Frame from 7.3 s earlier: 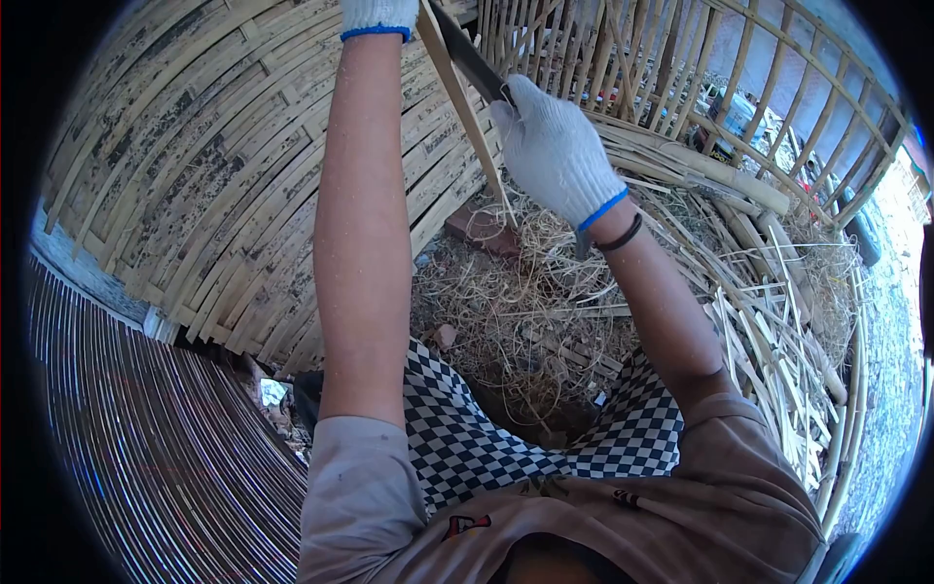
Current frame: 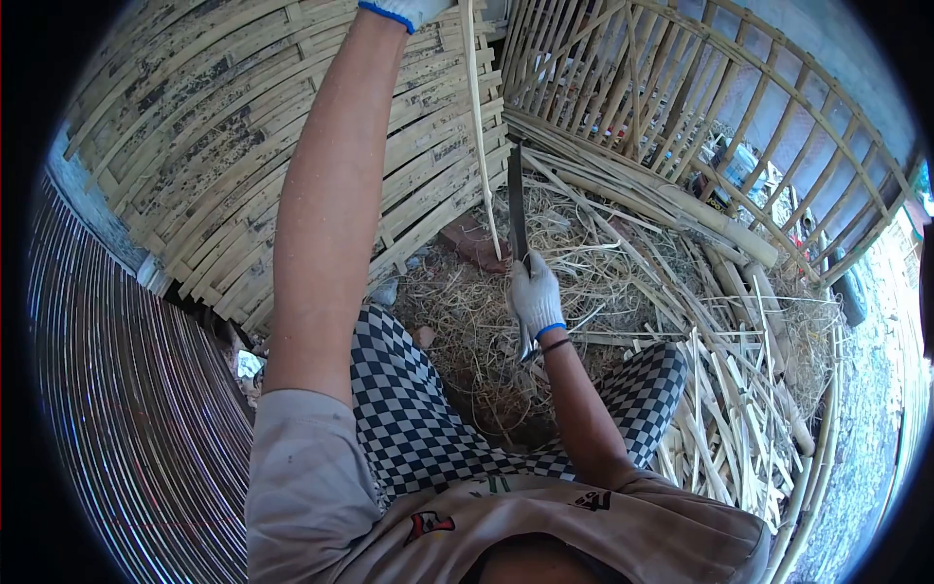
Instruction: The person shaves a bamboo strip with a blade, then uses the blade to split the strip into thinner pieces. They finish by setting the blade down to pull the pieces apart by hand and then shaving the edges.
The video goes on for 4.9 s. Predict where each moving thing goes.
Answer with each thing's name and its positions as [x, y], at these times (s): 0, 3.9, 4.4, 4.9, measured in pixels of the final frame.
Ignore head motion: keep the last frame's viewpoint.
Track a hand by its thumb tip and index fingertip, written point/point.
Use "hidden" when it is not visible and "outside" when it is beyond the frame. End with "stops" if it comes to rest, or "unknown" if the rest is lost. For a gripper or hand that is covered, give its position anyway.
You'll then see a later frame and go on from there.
machete with metal handle: [521, 248] hidden hidden [505, 239]

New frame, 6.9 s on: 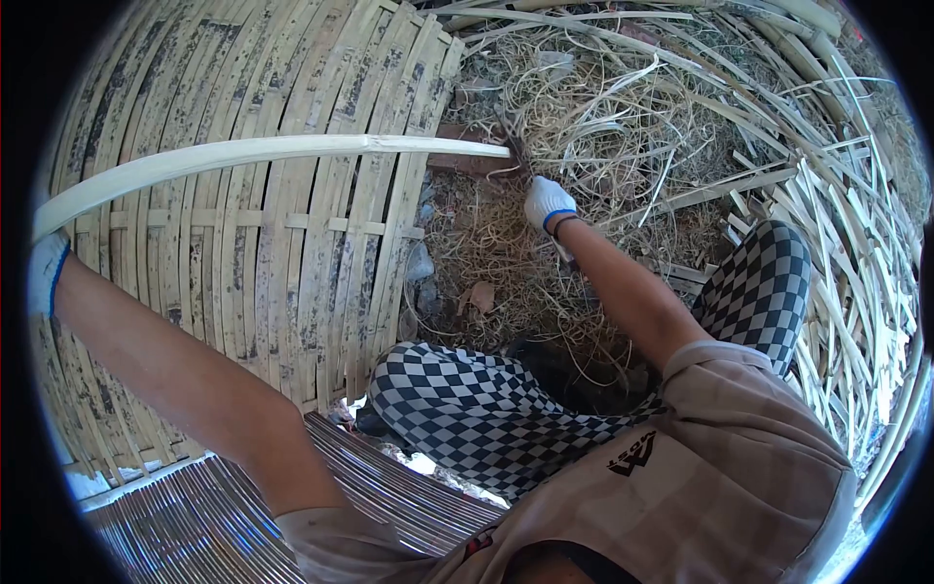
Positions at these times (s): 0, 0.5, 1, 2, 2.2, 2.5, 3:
long bamboo strip: [248, 149] [93, 241] [91, 273] [98, 422] [95, 414] [90, 385] [96, 387]
machete with metal handle: [525, 168] [540, 187] [556, 273] hidden hidden hidden [98, 218]
right hand: [528, 189]/[534, 190] [536, 209]/[546, 208] [563, 305]/[560, 305] [74, 398]/[109, 236] unknown

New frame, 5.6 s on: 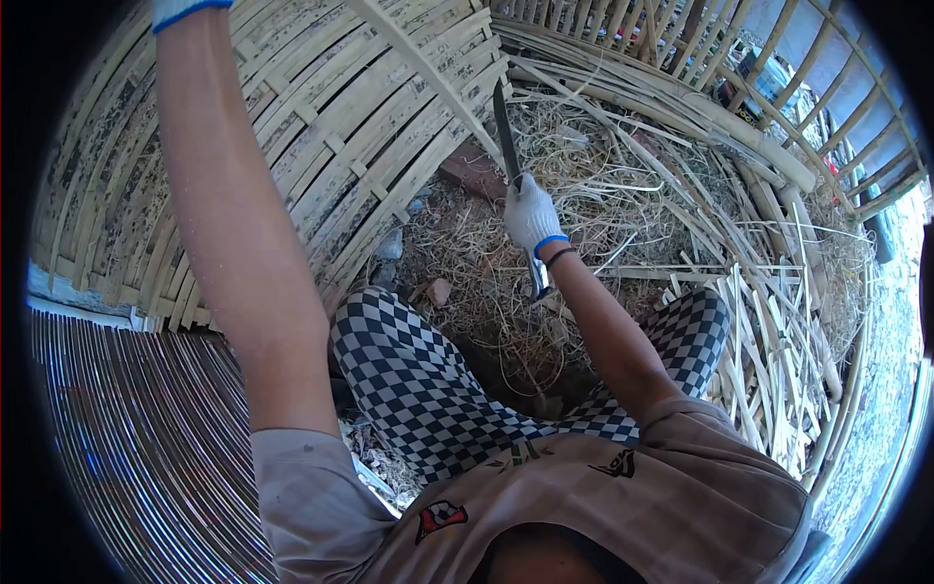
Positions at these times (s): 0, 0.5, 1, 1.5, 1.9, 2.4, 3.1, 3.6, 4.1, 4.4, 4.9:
long bamboo strip: [409, 53] [357, 77] [370, 81] [374, 71] [358, 91] [341, 96] [365, 79] [367, 58] [246, 51] [463, 135] [542, 196]
machete with metal handle: [515, 175] [504, 174] [535, 208] [521, 189] [492, 183] [518, 198] [526, 202] [532, 217] [563, 277] stops
right hand: [507, 186]/[516, 184] [501, 198]/[509, 188] [529, 223]/[536, 220] [516, 212]/[523, 208] [484, 208]/[492, 202] [510, 216]/[516, 210] [514, 226]/[520, 223] [521, 233]/[528, 235] [556, 257]/[561, 256] [638, 208]/[598, 197] [651, 221]/[637, 200]

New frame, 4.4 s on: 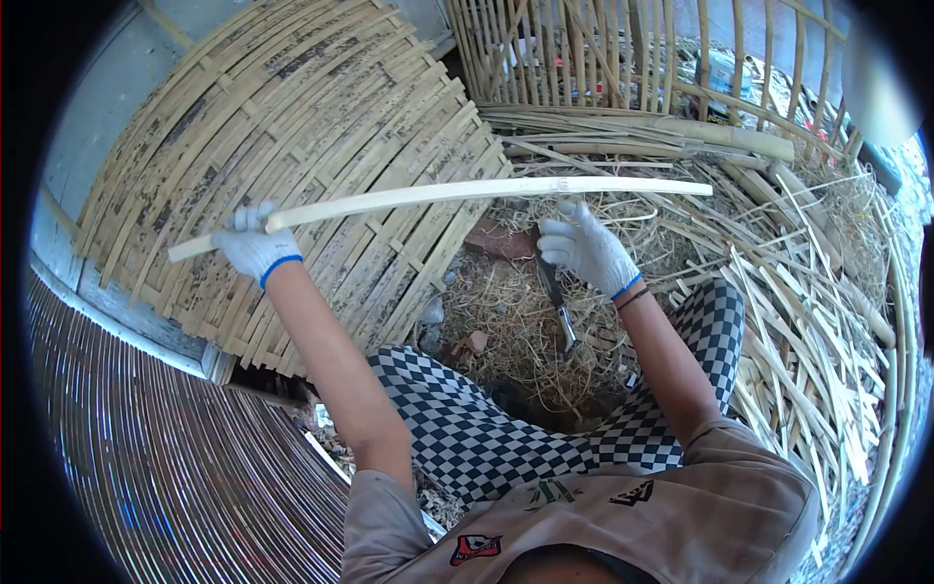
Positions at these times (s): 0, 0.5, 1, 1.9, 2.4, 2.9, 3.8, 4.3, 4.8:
long bamboo strip: [445, 191] [512, 224] [491, 229] [326, 266] [354, 143] [381, 124] [431, 131] [424, 133] [423, 137]
machete with metal handle: [556, 295] [556, 295] [556, 295] [550, 290] [558, 294] [526, 223] [457, 103] [455, 75] [444, 105]
left hand: [218, 232]/[234, 224] [304, 264]/[307, 268] [291, 254]/[308, 252] [122, 331]/[168, 325] [191, 52]/[240, 58] [264, 11]/[306, 27] outside outside outside
right hand: [581, 208]/[554, 213] [595, 214]/[582, 204] [599, 213]/[583, 215] [545, 312]/[565, 295] [558, 312]/[565, 310] [532, 239]/[528, 237] [463, 101]/[478, 105] [464, 86]/[479, 88] [450, 110]/[466, 115]

